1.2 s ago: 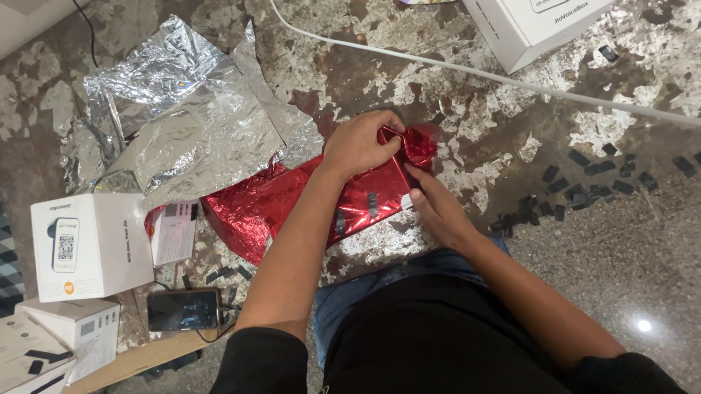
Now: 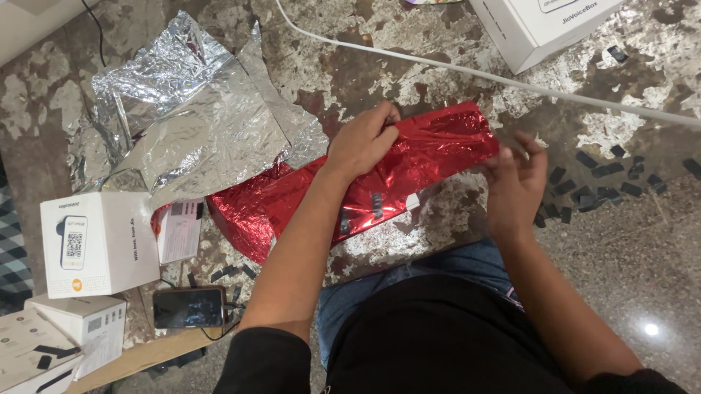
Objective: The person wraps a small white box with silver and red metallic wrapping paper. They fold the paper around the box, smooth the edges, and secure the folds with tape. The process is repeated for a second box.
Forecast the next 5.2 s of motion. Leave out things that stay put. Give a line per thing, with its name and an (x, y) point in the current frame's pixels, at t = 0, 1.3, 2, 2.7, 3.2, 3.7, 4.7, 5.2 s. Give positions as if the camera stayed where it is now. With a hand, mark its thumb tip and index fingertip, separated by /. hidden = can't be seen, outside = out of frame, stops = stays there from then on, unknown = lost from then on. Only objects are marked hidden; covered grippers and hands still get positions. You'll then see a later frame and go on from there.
left hand: (393, 131)/(392, 119) (392, 134)/(393, 121) (396, 136)/(399, 132) (403, 144)/(398, 133) (405, 144)/(396, 138) (406, 141)/(398, 139) (456, 172)/(421, 174) (460, 196)/(426, 191)
right hand: (499, 156)/(514, 138) (470, 190)/(474, 174) (437, 180)/(440, 120) (430, 213)/(430, 204) (427, 205)/(436, 164) (432, 250)/(430, 231) (428, 230)/(428, 215) (426, 224)/(426, 205)

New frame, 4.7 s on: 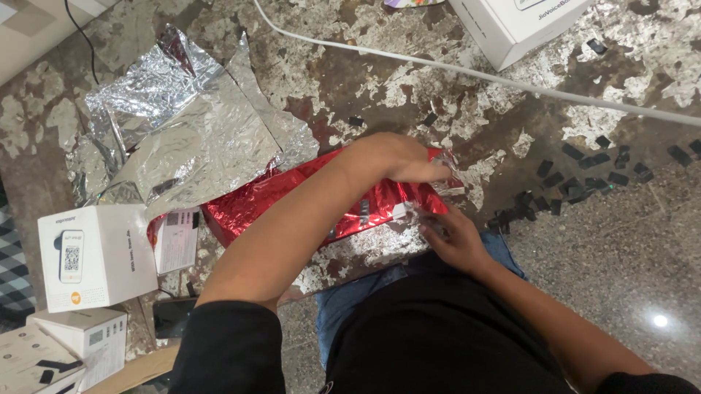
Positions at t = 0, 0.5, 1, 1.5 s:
left hand: (447, 171)/(415, 174) (452, 194)/(419, 191) (432, 206)/(404, 207) (405, 204)/(430, 181)
right hand: (423, 230)/(424, 214) (421, 224)/(421, 205) (423, 209)/(414, 185) (411, 202)/(412, 182)

